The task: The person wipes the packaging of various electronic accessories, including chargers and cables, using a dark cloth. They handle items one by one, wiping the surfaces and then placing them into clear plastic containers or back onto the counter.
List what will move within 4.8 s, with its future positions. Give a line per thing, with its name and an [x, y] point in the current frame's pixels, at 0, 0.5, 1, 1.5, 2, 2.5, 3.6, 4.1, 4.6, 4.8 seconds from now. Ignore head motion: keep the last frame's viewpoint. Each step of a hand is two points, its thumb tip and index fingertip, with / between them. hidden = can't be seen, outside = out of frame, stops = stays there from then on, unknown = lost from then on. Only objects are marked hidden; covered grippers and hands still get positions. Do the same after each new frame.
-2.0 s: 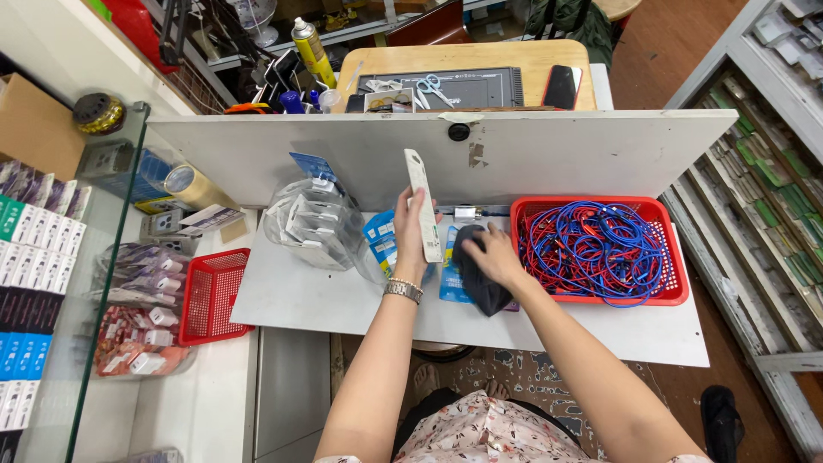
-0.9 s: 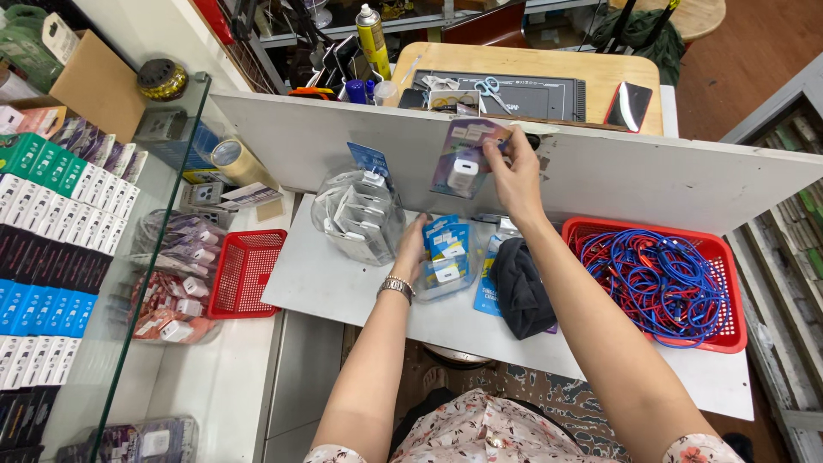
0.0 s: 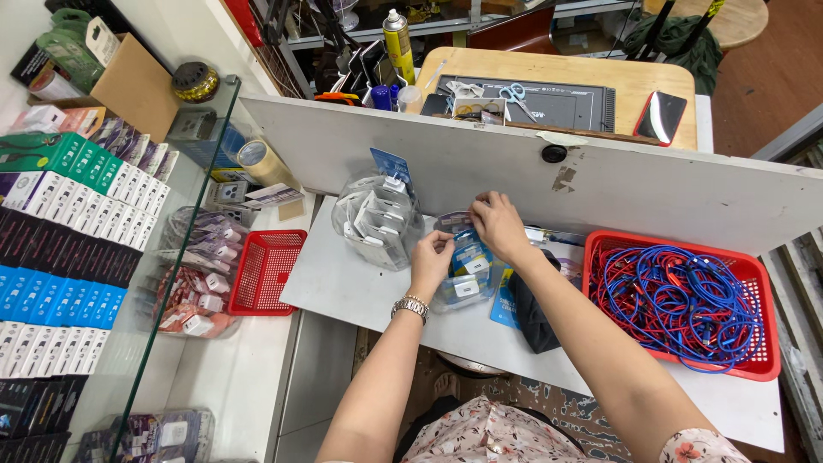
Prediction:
dark grey cloth: [534, 309] [534, 309] [549, 303] [633, 261] [646, 263] [604, 240] [578, 262] [589, 267] [613, 265] [645, 252]
blue charger pack: [545, 237] [545, 237] [545, 237] [557, 234] [562, 232] [583, 206] [524, 217] [524, 218] [537, 284] [546, 270]
left hand: [453, 240]/[452, 239] [458, 228]/[451, 213] [543, 258]/[548, 253] [547, 252]/[551, 226] [553, 230]/[553, 232] [574, 236]/[584, 231] [517, 229]/[522, 219] [509, 228]/[514, 215] [540, 266]/[543, 262] [539, 274]/[543, 259]
right hand: [472, 216]/[472, 211] [536, 230]/[541, 218] [557, 295]/[555, 271] [658, 269]/[662, 253] [671, 268]/[667, 255] [592, 234]/[615, 219] [560, 266]/[599, 228] [598, 255]/[612, 234] [598, 256]/[615, 226] [629, 239]/[658, 223]

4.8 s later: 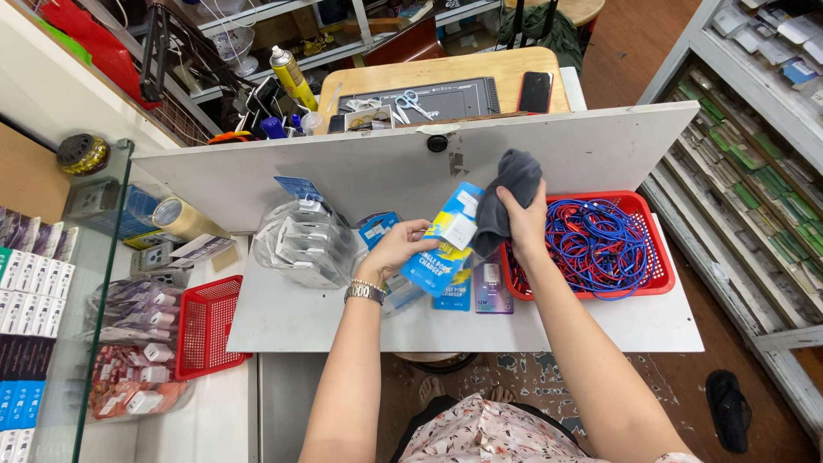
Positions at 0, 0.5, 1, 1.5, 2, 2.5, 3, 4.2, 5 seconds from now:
dark grey cloth: [508, 197] [467, 217] [457, 228] [458, 213] [450, 229] [466, 212] [444, 248] [418, 263] [418, 263]
blue charger pack: [446, 239] [441, 223] [416, 230] [414, 231] [423, 228] [443, 199] [360, 208] [390, 220] [330, 224]
left hand: [438, 244]/[442, 231] [445, 238]/[442, 213] [409, 217]/[410, 217] [412, 231]/[402, 219] [408, 221]/[399, 200] [448, 208]/[424, 190] [357, 196]/[317, 190] [351, 239]/[366, 241] [373, 255]/[357, 238]
right hand: [497, 191]/[518, 171] [461, 203]/[471, 190] [445, 223]/[463, 197] [453, 209]/[458, 190] [452, 207]/[439, 210] [463, 191]/[444, 197] [453, 228]/[446, 235] [403, 178]/[399, 173] [323, 194]/[314, 191]

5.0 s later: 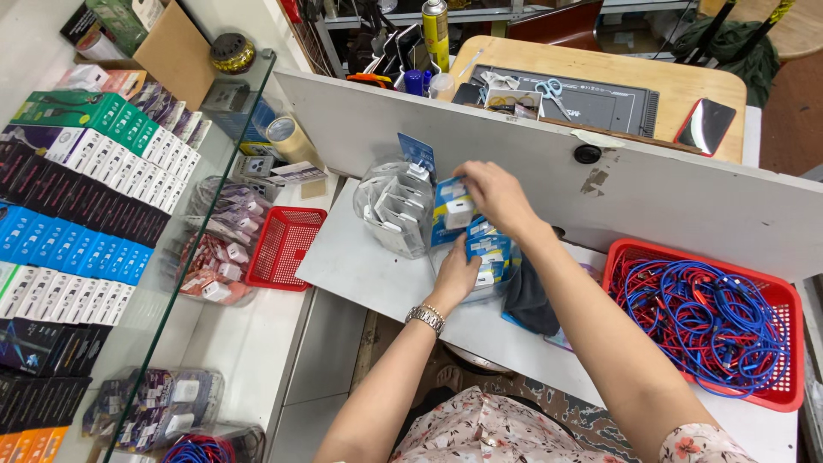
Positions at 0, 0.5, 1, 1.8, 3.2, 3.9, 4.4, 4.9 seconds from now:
dark grey cloth: [529, 296] [529, 296] [560, 296] [674, 290] [646, 260] [668, 251] [610, 291] [594, 270]
blue charger pack: [454, 212] [452, 235] stops
blue charger pack: [511, 316] [511, 316] [511, 316] [548, 283] [591, 284] [604, 299] [568, 251] [542, 243]
left hand: [476, 256]/[465, 231] [469, 238]/[462, 223] [551, 264]/[556, 256] [559, 302]/[543, 274] [608, 291]/[599, 257] [617, 290]/[614, 267] [573, 224]/[552, 212] [544, 218]/[527, 205]
right hand: [466, 183]/[458, 177] [494, 196]/[493, 181] [542, 311]/[545, 290] [653, 304]/[672, 273] [603, 264]/[654, 234] [648, 243]/[653, 235] [596, 275]/[581, 265] [567, 285]/[589, 258]

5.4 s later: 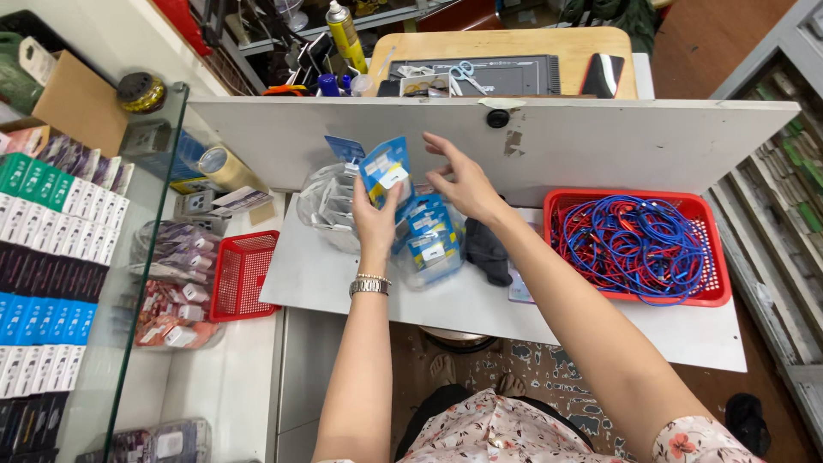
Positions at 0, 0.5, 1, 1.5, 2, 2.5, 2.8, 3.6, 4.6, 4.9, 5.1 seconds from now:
dark grey cloth: [486, 251] [486, 251] [486, 251] [495, 227] [548, 183] [569, 178] [597, 164] [533, 220] [521, 231] [527, 236] [513, 224]
blue charger pack: [387, 174] [388, 209] [402, 212] [396, 211] hidden hidden hidden hidden hidden hidden hidden
purple charger pack: [519, 286] [519, 286] [519, 286] [519, 286] [519, 286] [501, 257] [501, 248] [497, 209] [457, 180] [460, 204] [454, 191]
left hand: [398, 182]/[375, 165] [381, 206]/[369, 189] [383, 207]/[387, 195] [480, 217]/[485, 212] [536, 262]/[528, 246] [521, 254]/[495, 245] [522, 248]/[487, 225] [518, 245]/[493, 223] [480, 193]/[466, 177] [468, 197]/[470, 187] [464, 194]/[475, 190]
right hand: [436, 180]/[433, 142] [400, 188]/[408, 187] [414, 202]/[411, 193] [491, 268]/[485, 250] [556, 203]/[554, 186] [577, 193]/[573, 181] [619, 155]/[641, 143] [515, 213]/[529, 190] [487, 235]/[510, 188] [519, 219]/[531, 185] [491, 224]/[508, 179]

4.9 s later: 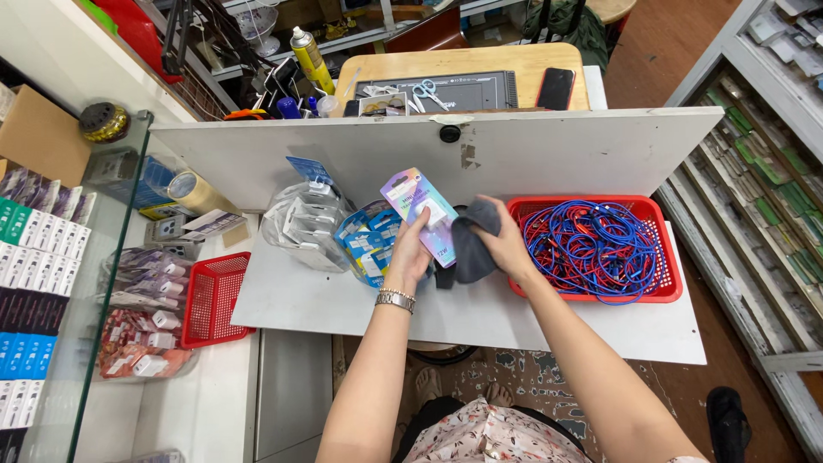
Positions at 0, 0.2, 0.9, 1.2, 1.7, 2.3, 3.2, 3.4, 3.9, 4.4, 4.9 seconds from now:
dark grey cloth: [472, 240] [456, 230] [458, 220] [486, 227] [493, 210] [473, 233] [498, 228] [497, 216] [466, 254] [455, 270] [455, 270]
purple charger pack: [423, 216] [417, 204] [446, 205] [465, 207] [487, 205] [448, 204] [444, 200] [451, 193] [380, 193] [371, 216] [368, 253]
left hand: [424, 208]/[428, 198] [421, 205]/[434, 201] [439, 209]/[451, 200] [447, 198]/[459, 197] [472, 215]/[460, 201] [437, 183]/[454, 180] [402, 181]/[420, 167] [421, 182]/[430, 176] [379, 179]/[380, 172] [353, 207]/[358, 197] [357, 225]/[359, 221]
right hand: [473, 225]/[482, 192] [446, 232]/[458, 189] [458, 198]/[469, 177] [487, 204]/[478, 205] [498, 192]/[508, 181] [470, 233]/[473, 202] [505, 208]/[507, 198] [499, 200]/[517, 183] [466, 267]/[462, 227] [379, 188]/[384, 182] [366, 261]/[369, 251]

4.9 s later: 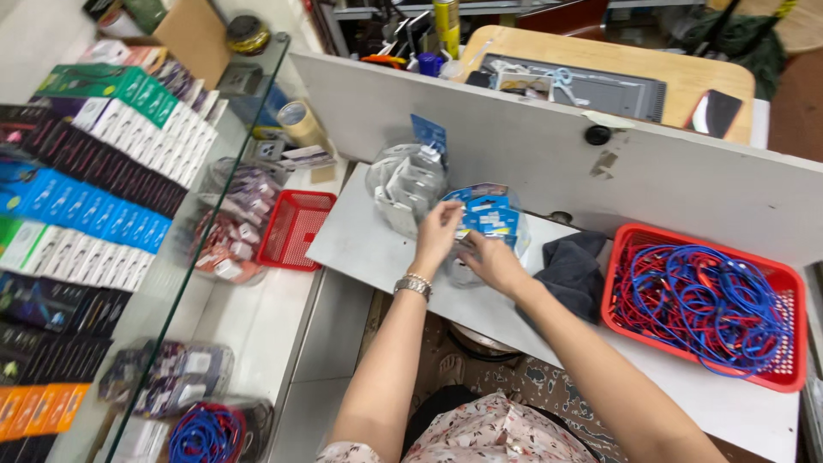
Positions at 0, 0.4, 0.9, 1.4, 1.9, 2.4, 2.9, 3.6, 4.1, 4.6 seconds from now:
dark grey cloth: [570, 274] [570, 274] [570, 274] [570, 274] [570, 274] [570, 274] [570, 274] [570, 274] [570, 274] [526, 315]
clear plastic tub of chargers: [485, 231] [465, 231] [481, 239] [479, 247] [414, 303] [301, 355] [245, 332] [402, 274] [468, 248] [468, 248]
purple charger pack: [463, 242] [462, 246] [461, 250] [460, 260] [408, 315] [310, 364] [263, 348] [398, 295] [455, 269] [455, 269]
left hand: [459, 210]/[459, 206] [465, 235]/[463, 219] [448, 226]/[425, 212] [443, 256]/[434, 238] [386, 304]/[373, 286] [291, 363]/[283, 347] [253, 347]/[233, 342] [386, 288]/[371, 270] [433, 281]/[427, 276] [486, 292]/[493, 292]
right hand: [461, 250]/[466, 241] [473, 225]/[477, 223] [523, 221]/[534, 200] [517, 247]/[513, 227] [463, 283]/[458, 261] [356, 316]/[348, 300] [303, 298]/[295, 284] [453, 267]/[451, 248] [528, 246]/[529, 228] [514, 300]/[520, 289]

